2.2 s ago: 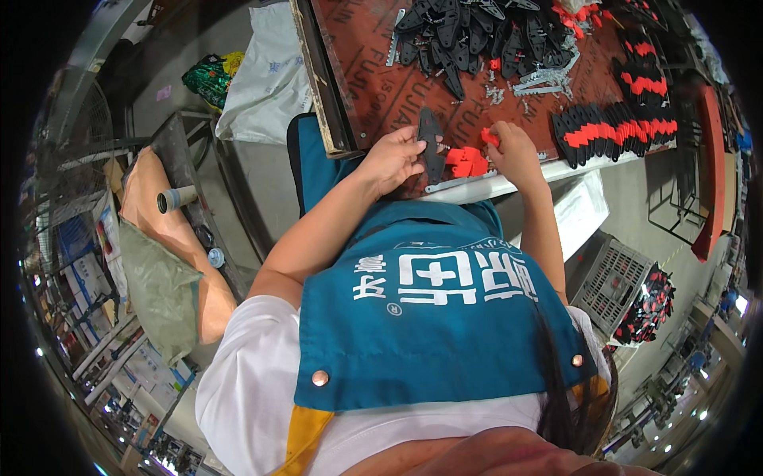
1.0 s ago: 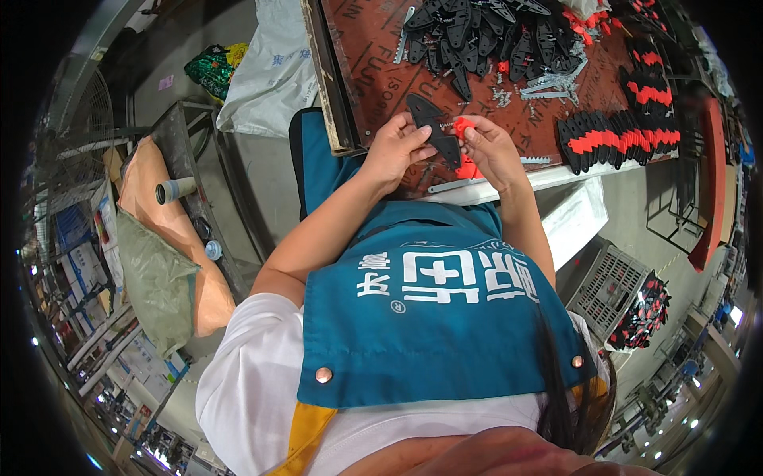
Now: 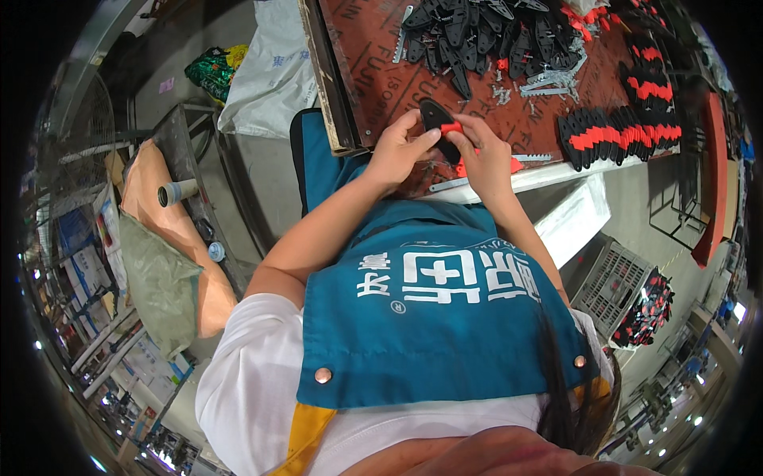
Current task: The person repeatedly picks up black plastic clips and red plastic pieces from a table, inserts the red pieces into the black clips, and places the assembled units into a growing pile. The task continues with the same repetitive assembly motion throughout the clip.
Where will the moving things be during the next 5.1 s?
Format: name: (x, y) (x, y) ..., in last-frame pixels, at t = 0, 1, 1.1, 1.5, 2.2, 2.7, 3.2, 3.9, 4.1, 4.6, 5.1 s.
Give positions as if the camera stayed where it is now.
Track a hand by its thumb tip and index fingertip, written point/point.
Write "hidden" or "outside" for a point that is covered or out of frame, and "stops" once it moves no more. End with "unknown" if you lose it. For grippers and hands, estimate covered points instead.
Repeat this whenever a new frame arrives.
black plastic clip: (441, 130) (524, 134) (531, 135) (555, 138) (555, 138) (555, 138) (555, 138) (555, 138) (555, 138) hidden hidden
red plastic piece: (451, 127) (566, 138) (566, 138) (566, 138) (566, 138) (566, 138) (566, 138) (566, 138) (566, 138) hidden hidden
black plastic clip: hidden (523, 48) (521, 47) (452, 141) (426, 133) (429, 123) (437, 126) (447, 117) (492, 117) hidden hidden
red plastic piece: hidden hidden hidden hidden (481, 136) (466, 127) (456, 130) (459, 120) (498, 120) (530, 128) (557, 137)
red plastic piece: hidden hidden hidden hidden hidden (511, 104) (511, 104) (511, 104) (511, 104) (510, 105) (518, 122)
left hand: (435, 129)/(439, 118) (425, 126)/(431, 121) (421, 125)/(426, 120) (442, 126)/(459, 137) (423, 135)/(430, 131) (429, 128)/(429, 120) (437, 135)/(438, 122) (445, 130)/(454, 123) (465, 142)/(468, 132) (436, 129)/(441, 122) (455, 78)/(464, 69)
right hand: (448, 138)/(460, 118) (510, 66)/(532, 74) (509, 60)/(531, 67) (484, 125)/(481, 111) (479, 147)/(484, 135) (470, 131)/(471, 120) (465, 135)/(465, 127) (456, 138)/(471, 119) (489, 135)/(510, 119) (511, 112)/(524, 101) (512, 125)/(517, 118)

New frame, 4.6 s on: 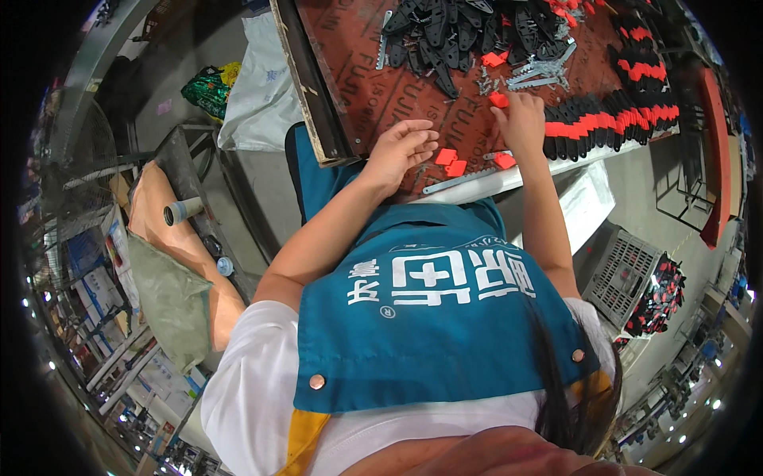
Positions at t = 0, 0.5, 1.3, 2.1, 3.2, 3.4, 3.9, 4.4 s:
red plastic piece: (518, 122) (547, 128) (547, 128) (547, 128) (547, 128) (547, 128) hidden hidden
black plastic clip: (445, 80) (446, 83) (423, 120) (436, 119) (444, 133) (463, 130) (531, 126) hidden
red plastic piece: (498, 100) (506, 116) (473, 117) (459, 127) (454, 128) (471, 130) (543, 131) hidden
row of assembled black and red clips: (610, 121) (610, 121) (610, 121) (610, 121) (610, 121) (610, 121) (609, 121) (633, 117)
left hand: (424, 131)/(430, 124) (440, 78)/(449, 68) (417, 99)/(436, 96) (432, 119)/(446, 141) (452, 155)/(449, 133) (461, 164)/(464, 128) (442, 144)/(432, 114) (426, 140)/(424, 122)
right hand: (501, 107)/(513, 95) (502, 121)/(506, 113) (475, 124)/(475, 115) (462, 133)/(461, 121) (452, 139)/(462, 125) (458, 147)/(478, 125) (525, 133)/(545, 113) (564, 113)/(573, 96)

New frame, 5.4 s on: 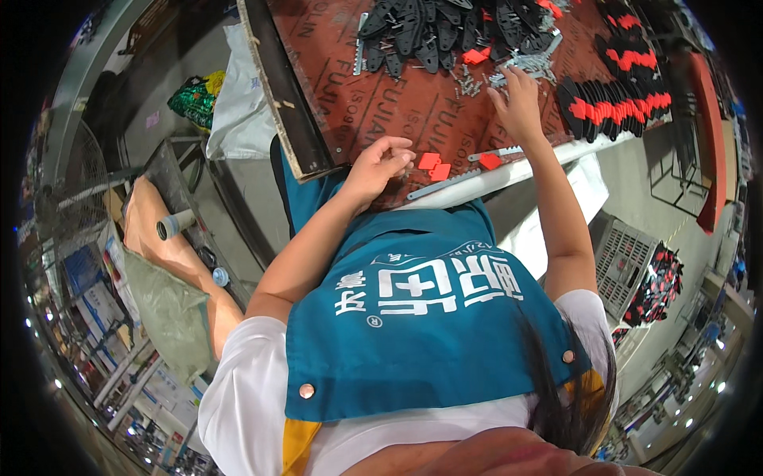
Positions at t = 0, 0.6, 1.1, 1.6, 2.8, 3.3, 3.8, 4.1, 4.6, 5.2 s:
black plastic clip: hidden (462, 35) (400, 131) (384, 143) (400, 144) (426, 136) (563, 103) (563, 113) stops
red plastic piece: (429, 161) (429, 161) (429, 161) (427, 151) (424, 147) (439, 133) (534, 118) (573, 115) stops
black plastic clip: hidden hidden hidden hidden hidden hidden hidden (509, 28) (446, 104) (399, 149)
left hand: (406, 155)/(409, 145) (401, 152)/(405, 144) (402, 130)/(404, 127) (386, 139)/(389, 136) (401, 154)/(403, 139) (428, 142)/(436, 136) (413, 144)/(419, 137) (410, 145)/(417, 140) (421, 143)/(425, 117) (406, 147)/(408, 144)
right hand: (491, 87)/(501, 66) (463, 53)/(482, 46) (448, 133)/(454, 124) (429, 155)/(430, 134) (428, 153)/(423, 142) (434, 149)/(452, 120) (552, 109)/(576, 93) (501, 38)/(526, 36) (463, 118)/(472, 112) (492, 164)/(499, 150)

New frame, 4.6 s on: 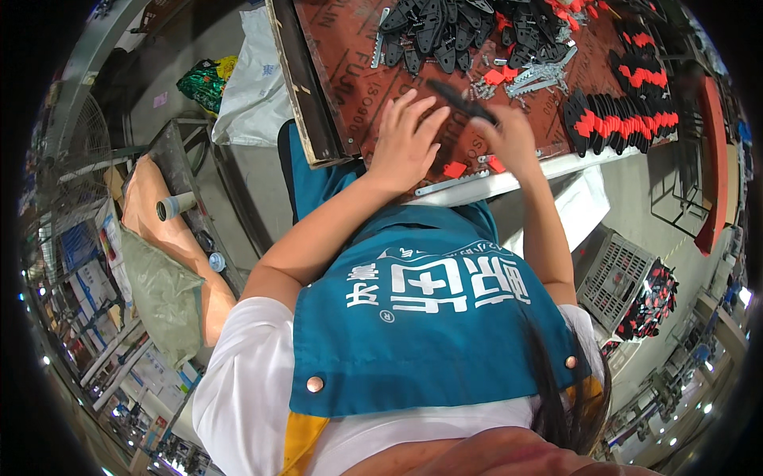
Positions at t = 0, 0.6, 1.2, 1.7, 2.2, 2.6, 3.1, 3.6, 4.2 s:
black plastic clip: (463, 104) (413, 144) (424, 137) (429, 135) (433, 155) (447, 132) (566, 110) (561, 117) (553, 129)
red plastic piece: (495, 164) (499, 162) (459, 143) (457, 144) (442, 163) (458, 133) (519, 128) (566, 128) (566, 128)
black plastic clip: hidden hidden hidden hidden hidden hidden hidden (514, 65) (404, 143)
left hand: (433, 140)/(441, 115) (418, 144)/(420, 140) (423, 135)/(422, 127) (428, 138)/(427, 124) (430, 159)/(435, 143) (439, 139)/(448, 131) (432, 143)/(438, 137) (423, 142)/(429, 138) (412, 138)/(412, 133)
right hand: (477, 120)/(485, 115) (500, 168)/(508, 154) (466, 143)/(466, 135) (465, 149)/(466, 140) (449, 161)/(450, 151) (451, 146)/(470, 123) (542, 106)/(567, 94) (498, 68)/(520, 64) (473, 153)/(478, 141)

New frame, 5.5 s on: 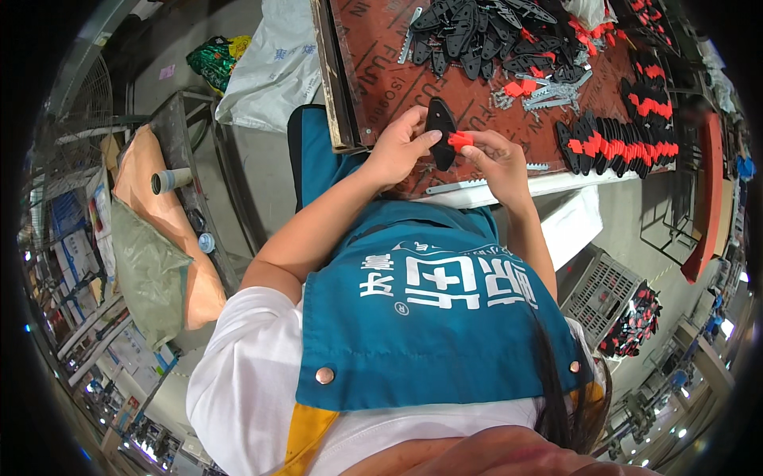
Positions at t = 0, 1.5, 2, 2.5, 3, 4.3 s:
black plastic clip: (440, 133) (562, 141) (556, 144) stops
red plastic piece: (460, 140) (572, 146) stops
black plastic clip: hidden hidden (552, 49) (471, 117) (437, 125) (442, 133)
red plastic piece: hidden (512, 89) (512, 89) (512, 89) (510, 89) (462, 140)
left hand: (437, 131)/(441, 118) (434, 138)/(440, 132) (420, 133)/(426, 129) (448, 126)/(454, 122) (432, 126)/(435, 121) (435, 140)/(443, 119)
right hand: (467, 147)/(463, 135) (555, 146)/(581, 139) (544, 70)/(543, 55) (476, 156)/(469, 149) (514, 90)/(521, 83) (468, 146)/(469, 139)

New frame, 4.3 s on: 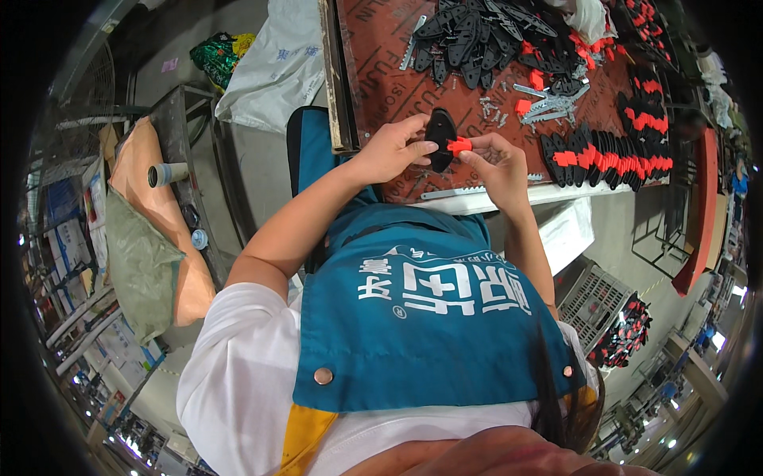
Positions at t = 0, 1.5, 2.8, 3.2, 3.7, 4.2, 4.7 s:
black plastic clip: (440, 139) (541, 158) (541, 158) (541, 158) (541, 158) (541, 158) hidden
red plastic piece: (459, 146) (552, 161) (552, 161) (552, 161) (552, 161) (552, 161) hidden
black plastic clip: hidden (491, 62) (425, 135) (433, 125) (437, 139) (457, 139) (532, 159)
red plastic piece: (522, 107) hidden (523, 107) (465, 127) (453, 143) (467, 141) (543, 165)
left hand: (432, 146)/(441, 127) (430, 139)/(437, 136) (427, 133)/(430, 132) (433, 128)/(440, 120) (439, 150)/(450, 125) (452, 141)/(461, 137) (438, 140)/(441, 132)
right hand: (464, 154)/(465, 147) (478, 77)/(498, 70) (516, 109)/(522, 96) (470, 133)/(467, 121) (454, 146)/(454, 138) (458, 155)/(478, 135) (531, 169)/(552, 157)

